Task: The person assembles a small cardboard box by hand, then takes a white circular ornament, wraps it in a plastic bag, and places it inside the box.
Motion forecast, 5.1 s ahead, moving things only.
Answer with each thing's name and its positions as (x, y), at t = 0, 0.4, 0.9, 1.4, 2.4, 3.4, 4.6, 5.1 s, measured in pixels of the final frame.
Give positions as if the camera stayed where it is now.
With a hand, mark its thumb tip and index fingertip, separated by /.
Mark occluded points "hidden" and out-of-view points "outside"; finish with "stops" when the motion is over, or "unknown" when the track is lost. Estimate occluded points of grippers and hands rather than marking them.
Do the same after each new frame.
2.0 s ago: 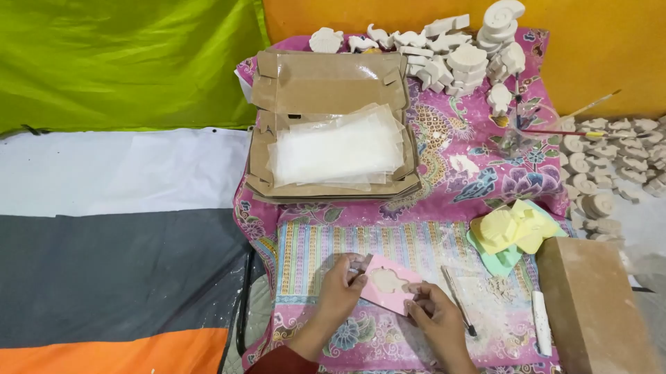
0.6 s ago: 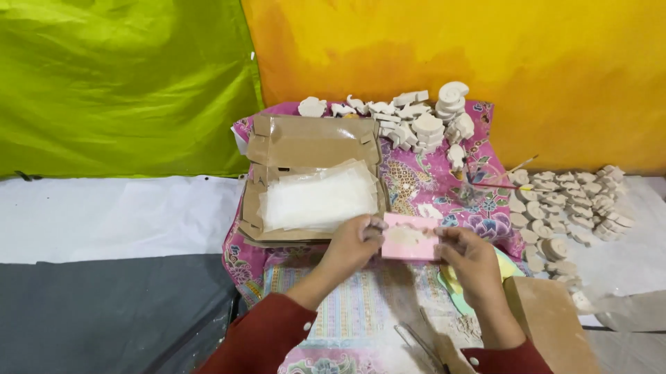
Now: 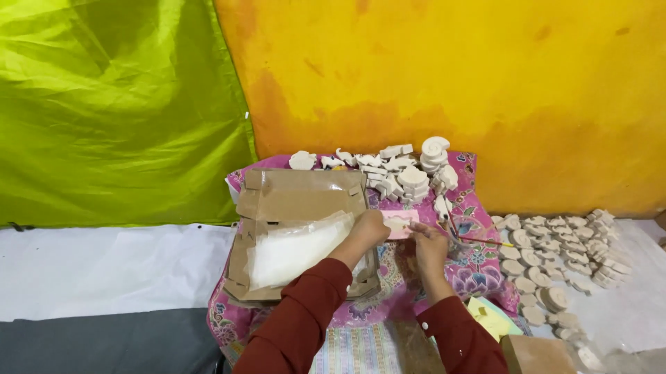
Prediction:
stack of clear plastic bags: (297, 252) (297, 252) (297, 252) (297, 252) (308, 248) (231, 209) (200, 210) (277, 208)
small folding cardboard box: (304, 213) (304, 213) (304, 213) (304, 213) (305, 218) (313, 235) (306, 224) (380, 221)
left hand: (382, 230)/(377, 229) (383, 236)/(380, 239) (387, 229)/(381, 227) (352, 274)/(352, 258) (301, 274)/(310, 251) (236, 231)/(236, 224) (197, 259)/(193, 228) (256, 247)/(268, 212)
right hand: (415, 235)/(413, 224) (417, 237)/(415, 228) (420, 238)/(419, 230) (423, 294)/(414, 262) (368, 271)/(377, 254) (365, 256)/(371, 232) (358, 236)/(354, 210) unknown

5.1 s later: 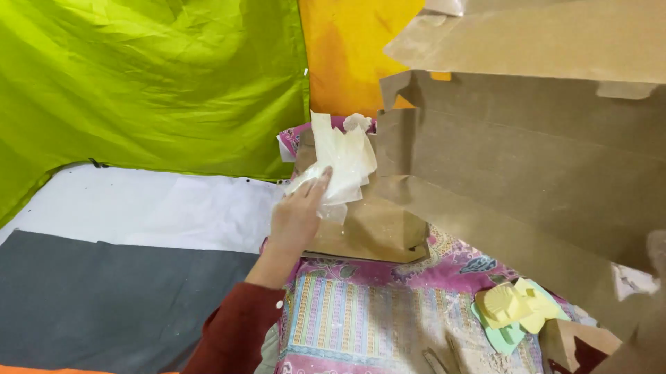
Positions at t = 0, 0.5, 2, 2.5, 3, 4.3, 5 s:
stack of clear plastic bags: (336, 166) (312, 209) (342, 215) stops
small folding cardboard box: (438, 193) (512, 199) (372, 333) (366, 332) (364, 330) (368, 321) (360, 317)
left hand: (312, 202)/(328, 168) (346, 234)/(343, 201) (355, 317)/(344, 309) (425, 345)/(418, 335) (412, 341)/(412, 331) (384, 350)/(380, 324) (293, 364)/(280, 340)

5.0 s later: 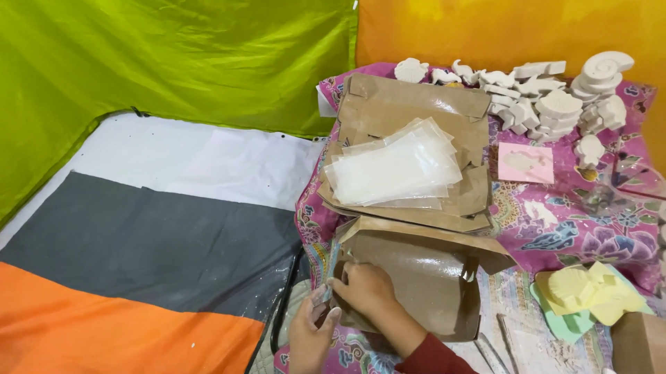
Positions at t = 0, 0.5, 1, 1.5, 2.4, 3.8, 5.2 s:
small folding cardboard box: (413, 278) (420, 279) (420, 278) (419, 276) (422, 274) (425, 278) (406, 290)
left hand: (337, 315)/(324, 290) (342, 313)/(342, 293) (343, 314)/(342, 294) (346, 307)/(346, 298) (351, 288)/(348, 262) (360, 288)/(353, 282) (501, 306)/(472, 276)
right hand: (334, 284)/(352, 288) (357, 284)/(357, 279) (357, 284)/(356, 289) (355, 284)/(359, 290) (372, 259)/(354, 242) (364, 264)/(358, 256) (486, 304)/(495, 276)

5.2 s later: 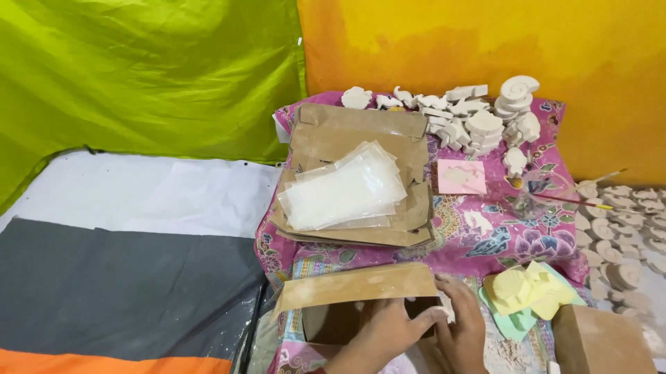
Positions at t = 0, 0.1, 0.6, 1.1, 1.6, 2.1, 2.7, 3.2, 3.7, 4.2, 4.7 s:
small folding cardboard box: (359, 306) (359, 306) (354, 297) (352, 296) (351, 296) (353, 299) (352, 299) (350, 305) (352, 306) (369, 302) (364, 288)
left hand: (442, 311)/(419, 286) (445, 308)/(421, 279) (417, 306)/(415, 307) (391, 315)/(380, 316) (406, 308)/(401, 301) (414, 318)/(410, 315) (414, 322)/(410, 319) (405, 315)/(411, 319) (408, 322)/(408, 322) (298, 316)/(276, 307) (299, 270)/(300, 255)
right hand: (433, 312)/(438, 283) (430, 312)/(430, 286) (429, 305)/(430, 292) (440, 305)/(433, 284) (424, 317)/(436, 284) (427, 311)/(448, 281) (424, 315)/(443, 286) (428, 322)/(449, 281) (419, 324)/(423, 282) (443, 289)/(451, 263) (351, 319)/(351, 302)

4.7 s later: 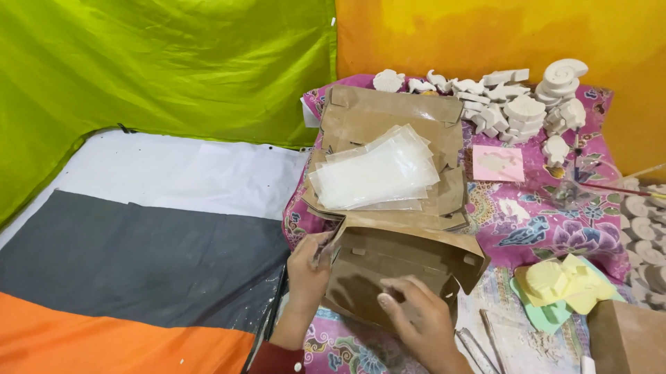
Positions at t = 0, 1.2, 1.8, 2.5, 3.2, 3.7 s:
small folding cardboard box: (396, 270) (416, 292) (421, 289) (427, 296) (434, 299) (433, 309)
left hand: (331, 249)/(332, 234) (355, 274)/(347, 276) (356, 274)/(353, 272) (360, 279)/(361, 271) (379, 288)/(358, 248) (365, 280)/(364, 246)
right hand: (384, 299)/(383, 282) (363, 284)/(368, 278) (363, 285)/(366, 279) (369, 287)/(369, 277) (378, 293)/(377, 277) (498, 319)/(547, 271)

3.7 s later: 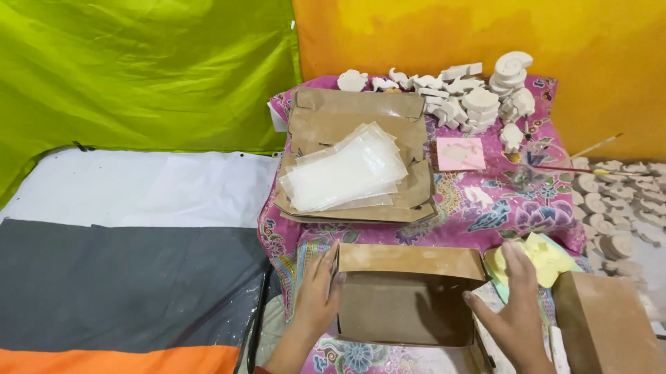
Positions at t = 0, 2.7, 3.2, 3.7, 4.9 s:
small folding cardboard box: (407, 296) (391, 267) stops
white round plaster ornament: (480, 100) (477, 76) (448, 35) outside (492, 347)
right hand: (467, 297)/(505, 248) (481, 104)/(469, 71) (451, 63)/(452, 21) (423, 356)/(407, 351) outside/(508, 352)

